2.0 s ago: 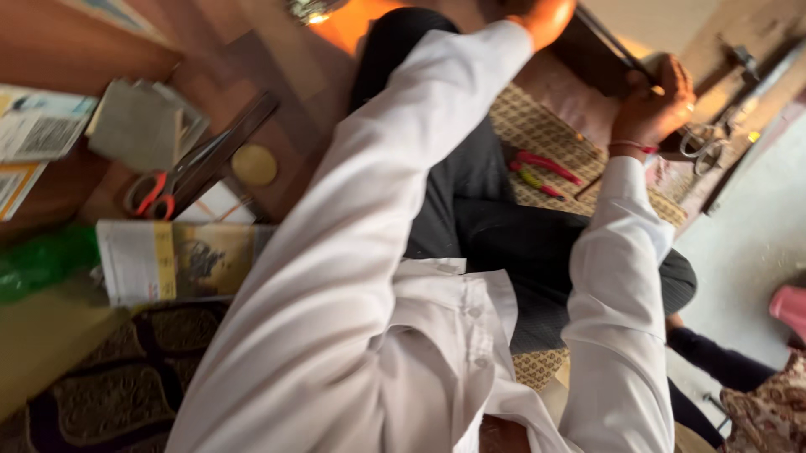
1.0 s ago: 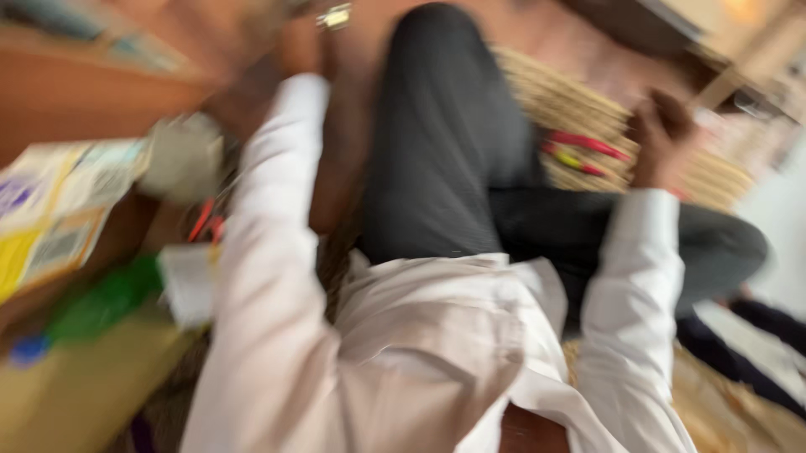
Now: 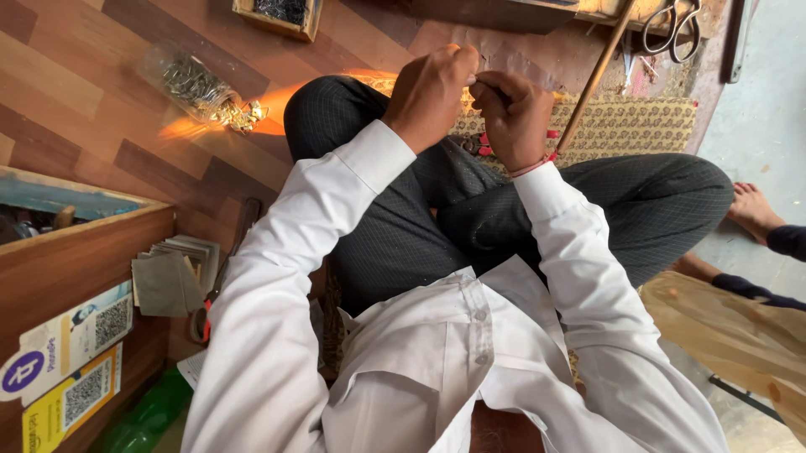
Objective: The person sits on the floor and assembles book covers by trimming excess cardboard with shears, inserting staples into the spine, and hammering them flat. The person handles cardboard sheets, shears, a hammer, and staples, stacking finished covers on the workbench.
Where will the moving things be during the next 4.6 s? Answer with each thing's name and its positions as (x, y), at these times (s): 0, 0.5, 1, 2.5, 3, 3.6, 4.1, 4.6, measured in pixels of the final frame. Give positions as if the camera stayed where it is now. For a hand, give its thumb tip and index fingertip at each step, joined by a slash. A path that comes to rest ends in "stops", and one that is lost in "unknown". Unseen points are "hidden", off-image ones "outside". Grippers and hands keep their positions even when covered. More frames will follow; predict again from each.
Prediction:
small metal hanger clip: (474, 79) outside outside outside outside outside hidden hidden
left hand: (462, 78)/(465, 73) outside/(289, 4) outside/(294, 1) unknown
right hand: (476, 85)/(478, 76) outside outside outside outside outside outside outside

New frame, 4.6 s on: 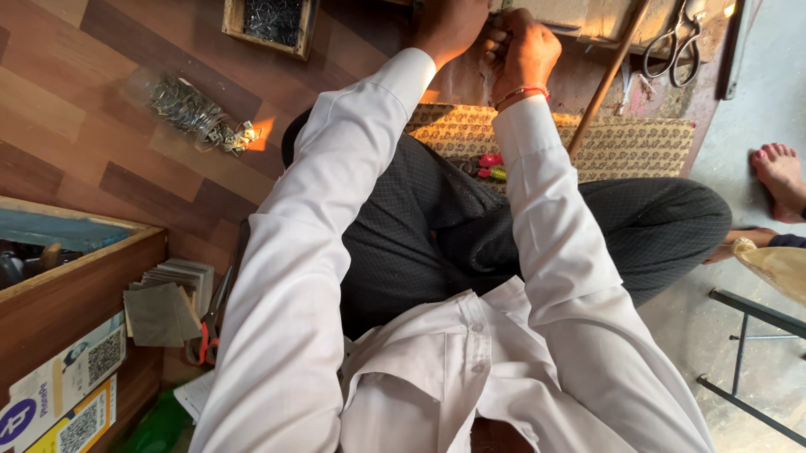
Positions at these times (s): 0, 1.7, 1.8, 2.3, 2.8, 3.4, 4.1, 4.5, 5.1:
left hand: outside/(478, 5) outside/(489, 1) outside/(499, 5) outside outside/(492, 17) outside/(494, 23) outside/(476, 20) (486, 5)/(487, 30) (493, 3)/(485, 38)

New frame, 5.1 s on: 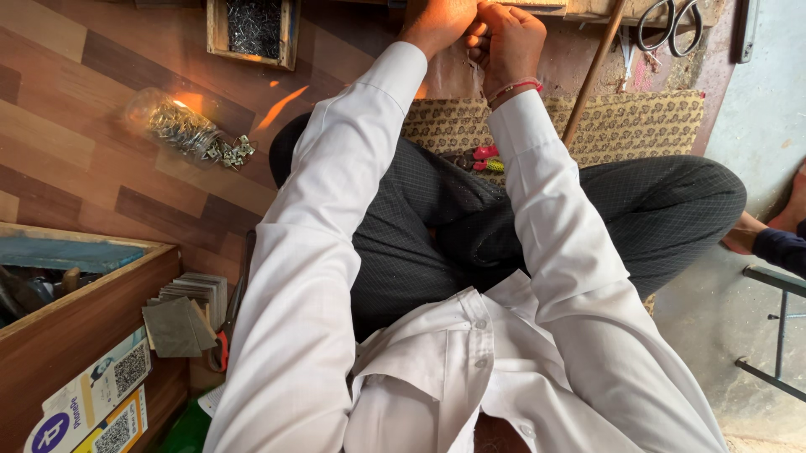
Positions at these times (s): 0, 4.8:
wooden-handled hammer: (594, 69) (549, 66)
left hand: outside/(473, 26) (260, 20)/(263, 19)
right hand: outside/(476, 1) (520, 146)/(526, 106)

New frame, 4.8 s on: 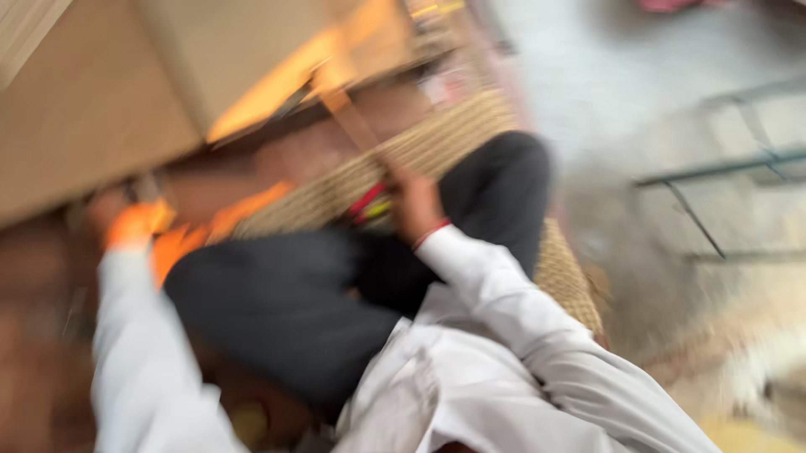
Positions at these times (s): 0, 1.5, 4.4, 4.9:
wooden-handled hammer: (353, 126) (342, 121) (379, 117) (343, 123)
left hand: (138, 195)/(141, 192) (114, 190)/(110, 179) unknown
right hand: (395, 185)/(380, 155) (374, 177)/(372, 151) (398, 166)/(391, 132) (388, 171)/(375, 139)

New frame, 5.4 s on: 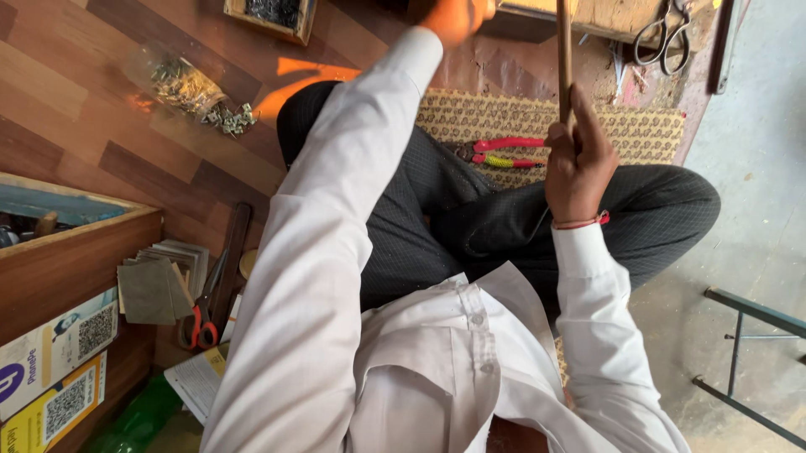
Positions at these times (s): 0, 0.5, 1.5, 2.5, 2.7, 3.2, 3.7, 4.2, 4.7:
wooden-handled hammer: (564, 63) (551, 67) (565, 80) (542, 76) (545, 90) (527, 102) (549, 57) (522, 53) (526, 64)
right hand: (561, 125)/(578, 88) (545, 141)/(563, 104) (548, 147)/(565, 112) (543, 136)/(546, 107) (542, 130)/(541, 111) (631, 7)/(639, 4) (540, 124)/(554, 91) (531, 126)/(537, 90) (535, 125)/(541, 90)

